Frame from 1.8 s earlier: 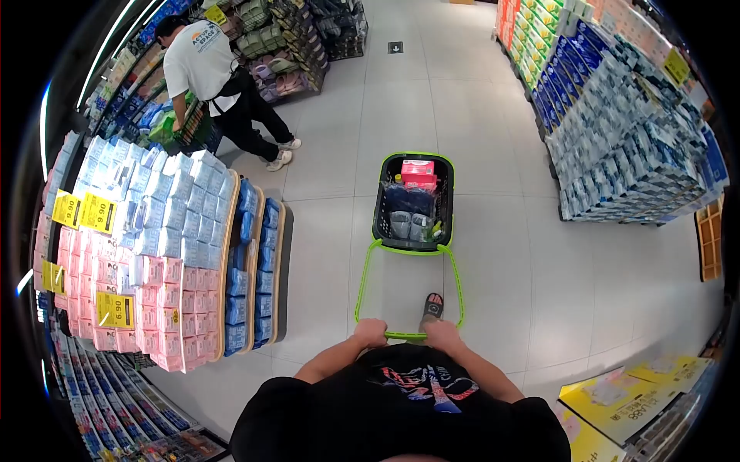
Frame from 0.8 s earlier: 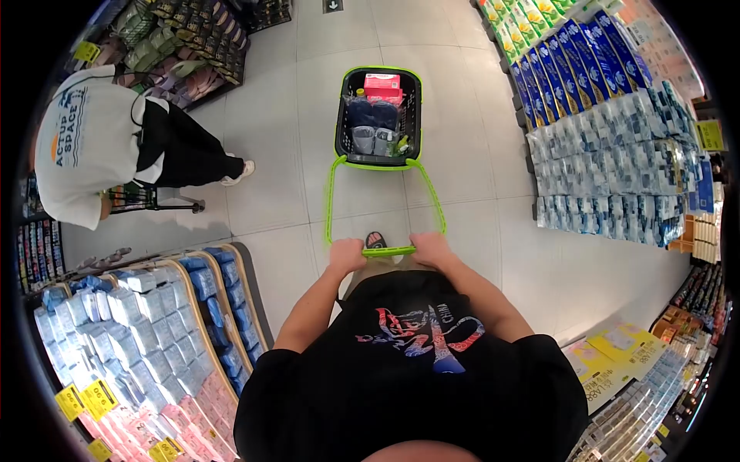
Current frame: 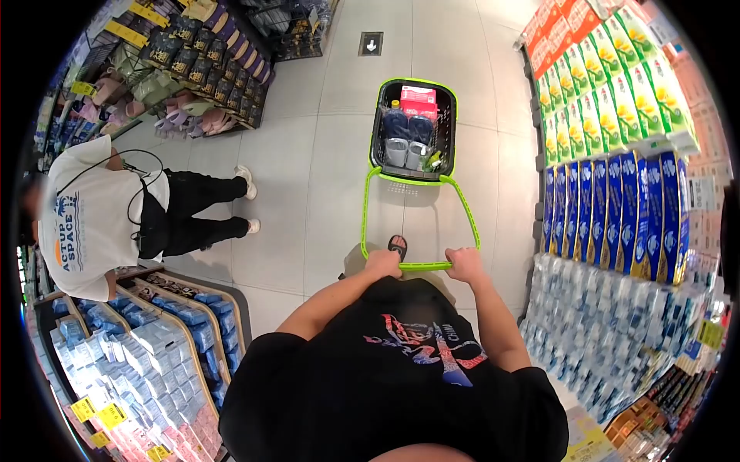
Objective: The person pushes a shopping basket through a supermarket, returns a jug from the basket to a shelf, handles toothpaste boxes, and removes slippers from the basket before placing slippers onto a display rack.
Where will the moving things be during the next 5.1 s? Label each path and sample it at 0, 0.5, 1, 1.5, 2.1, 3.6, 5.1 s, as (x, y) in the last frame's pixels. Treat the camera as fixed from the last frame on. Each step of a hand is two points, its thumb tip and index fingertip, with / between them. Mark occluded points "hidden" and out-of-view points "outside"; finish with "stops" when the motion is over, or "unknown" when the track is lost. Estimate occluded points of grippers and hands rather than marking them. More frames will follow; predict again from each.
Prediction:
black shopping basket with green handle: (414, 133) (424, 72) (416, 30) (407, 5) outside outside outside
navy slippers in plastic wrap: (408, 127) (408, 127) (408, 127) (408, 127) (408, 127) (418, 27) (330, 50)
left hand: (396, 272)/(391, 266) (454, 181)/(447, 180) (411, 112)/(406, 111) (377, 60)/(374, 60) (413, 16)/(410, 18) outside outside
right hand: (450, 264)/(453, 261) (500, 172)/(502, 170) (457, 109)/(461, 108) (426, 57)/(428, 59) (450, 19)/(452, 21) outside outside

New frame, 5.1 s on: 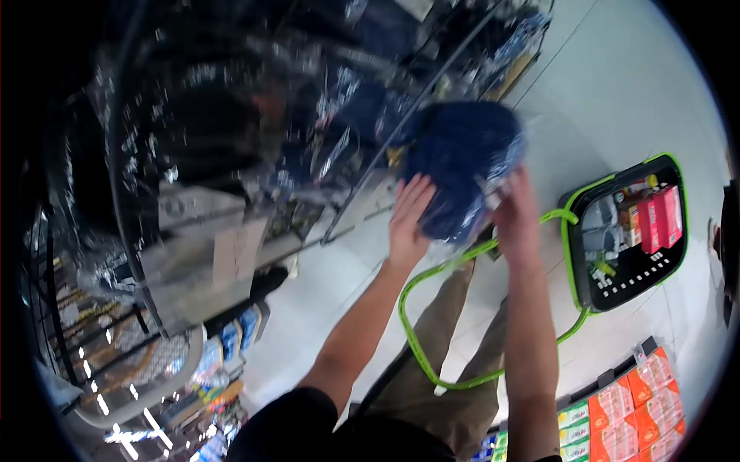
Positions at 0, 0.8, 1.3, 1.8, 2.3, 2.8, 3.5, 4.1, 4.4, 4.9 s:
navy slippers in plastic wrap: (460, 164) (518, 139) (425, 30) (396, 46) hidden hidden hidden hidden hidden hidden
gray slippers in plastic wrap: (601, 228) (601, 228) (601, 228) (601, 228) (601, 228) (601, 228) (578, 213) (597, 214) (627, 231) (568, 217)
left hand: (424, 217)/(434, 187) (423, 203)/(421, 175) (403, 92)/(386, 68) (378, 59)/(359, 59) (474, 226)/(466, 192) (510, 248)/(514, 228) (608, 216)/(609, 197) (606, 218)/(604, 193) (632, 242)/(641, 187) (582, 264)/(571, 235)
right hand: (513, 178)/(509, 157) (536, 224)/(539, 194) (525, 239)/(528, 211) (510, 250)/(508, 230) (545, 264)/(547, 258) (607, 264)/(614, 266) (610, 240)/(617, 235) (643, 252)/(647, 248) (675, 279)/(680, 269) (658, 259)/(663, 226)

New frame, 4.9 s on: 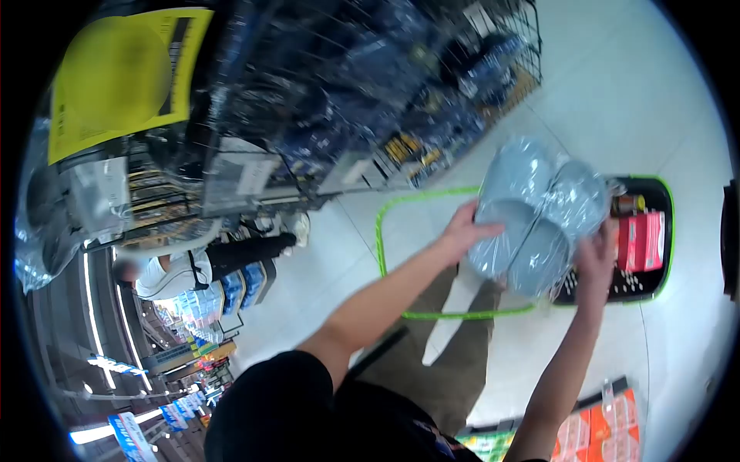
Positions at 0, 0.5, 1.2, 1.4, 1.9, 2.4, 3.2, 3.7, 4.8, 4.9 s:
gray slippers in plastic wrap: (536, 217) (464, 235) (446, 260) (433, 262) (427, 288) (419, 294) (346, 284) hidden hidden hidden
left hand: (503, 230)/(501, 208) (428, 259)/(427, 236) (388, 323)/(392, 262) (368, 327)/(371, 263) (373, 334)/(374, 282) (365, 339)/(368, 291) (322, 314)/(322, 270) (50, 281)/(40, 218) unknown
right hand: (584, 239)/(601, 214) (487, 294)/(509, 251) (495, 342)/(531, 285) (485, 344)/(521, 285) (480, 356)/(510, 309) (474, 362)/(500, 317) (397, 360)/(416, 319) unknown

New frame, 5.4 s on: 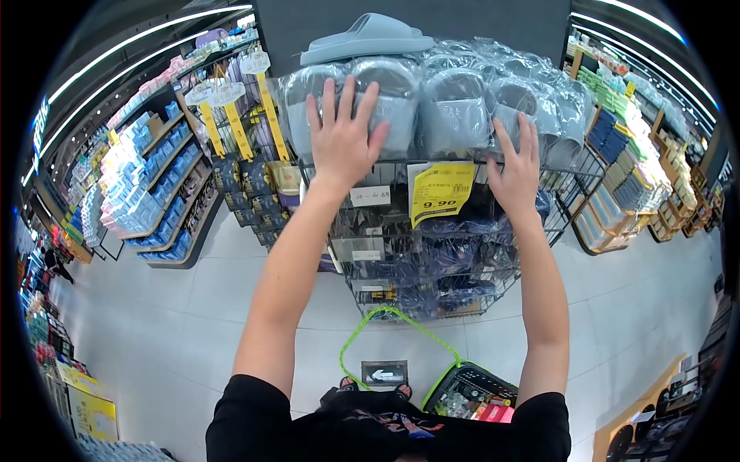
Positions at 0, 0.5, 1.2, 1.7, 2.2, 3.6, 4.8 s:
black shopping basket with green handle: (472, 398) (472, 398) (472, 398) (465, 403) (470, 411) (431, 433) (396, 451)
left hand: (384, 121)/(377, 89) (392, 131)/(385, 97) (324, 381)/(333, 373) (346, 373)/(350, 367) (341, 390)/(340, 385) (315, 409)/(326, 398) (277, 421)/(288, 415)
right hand: (498, 157)/(497, 122) (506, 186)/(515, 153) outside (358, 452)/(366, 450) outside (313, 423)/(315, 430) (274, 430)/(282, 441)

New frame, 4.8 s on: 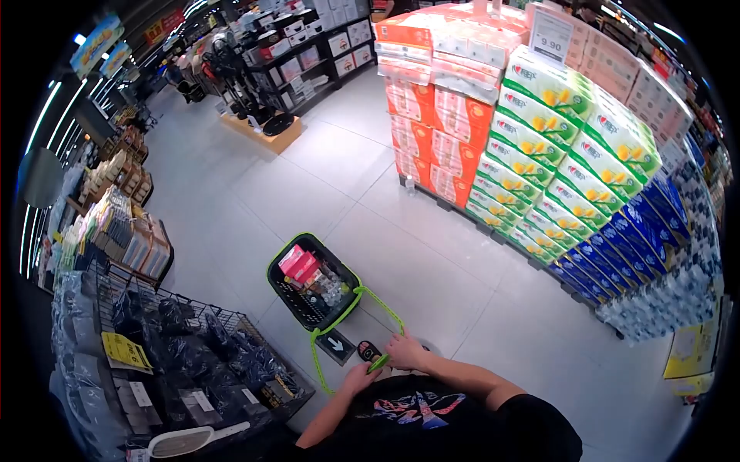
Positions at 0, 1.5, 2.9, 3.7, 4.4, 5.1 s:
black shopping basket with green handle: (314, 283) (282, 279) (307, 277) (316, 283) (357, 334) (449, 408)
left hand: (381, 370)/(372, 370) (362, 370)/(359, 371) (362, 375)/(354, 380) (376, 369)/(367, 372) (444, 411)/(435, 409) (529, 445)/(517, 444)
right hand: (388, 363)/(391, 349) (366, 363)/(372, 357) (367, 371)/(375, 362) (382, 358)/(384, 354) (456, 397)/(455, 390) (538, 422)/(537, 416)

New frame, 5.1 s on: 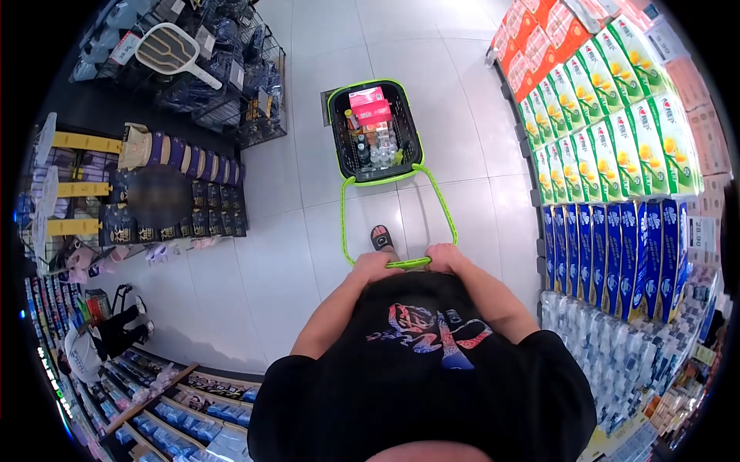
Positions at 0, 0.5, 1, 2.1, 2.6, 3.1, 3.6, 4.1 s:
black shopping basket with green handle: (375, 133) (426, 216) (448, 299) (485, 403) (480, 440) (486, 459) outside outside
left hand: (401, 272)/(392, 265) (442, 342)/(432, 334) (452, 387)/(438, 382) (474, 442)/(465, 437) outside/(458, 461) outside outside outside
right hand: (428, 266)/(433, 261) (465, 330)/(467, 323) (474, 379)/(475, 375) (492, 431)/(492, 428) (484, 461)/(484, 460) outside outside outside

